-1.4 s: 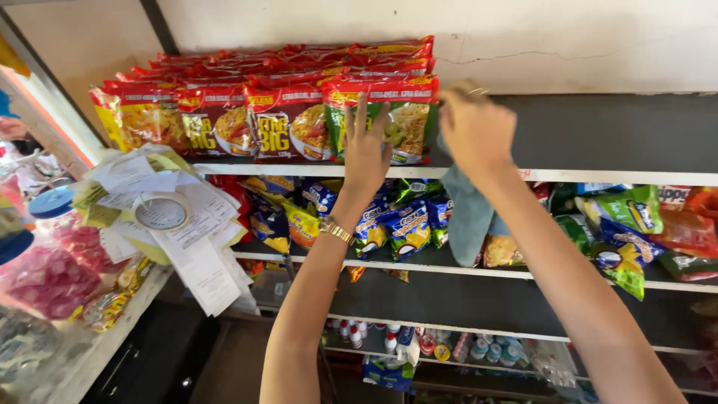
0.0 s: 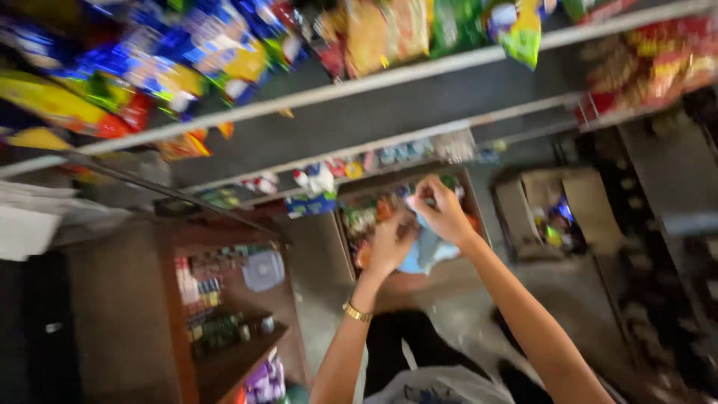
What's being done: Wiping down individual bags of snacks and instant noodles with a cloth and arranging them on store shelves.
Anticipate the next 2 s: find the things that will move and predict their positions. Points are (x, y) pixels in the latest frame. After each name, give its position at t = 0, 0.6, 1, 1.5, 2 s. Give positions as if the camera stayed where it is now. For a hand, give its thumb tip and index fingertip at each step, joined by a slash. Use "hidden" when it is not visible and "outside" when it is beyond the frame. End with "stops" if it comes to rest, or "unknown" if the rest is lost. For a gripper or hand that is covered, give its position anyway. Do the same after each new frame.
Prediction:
light blue-grey cloth: (426, 246) (413, 276) (413, 262) (415, 251) (413, 249)
left hand: (414, 230)/(413, 221) (386, 282)/(385, 280) (386, 273)/(387, 274) (390, 254)/(388, 258) (386, 230)/(383, 226)
right hand: (411, 199)/(420, 196) (432, 285)/(430, 275) (424, 270)/(424, 261) (421, 252)/(426, 256) (404, 233)/(403, 229)

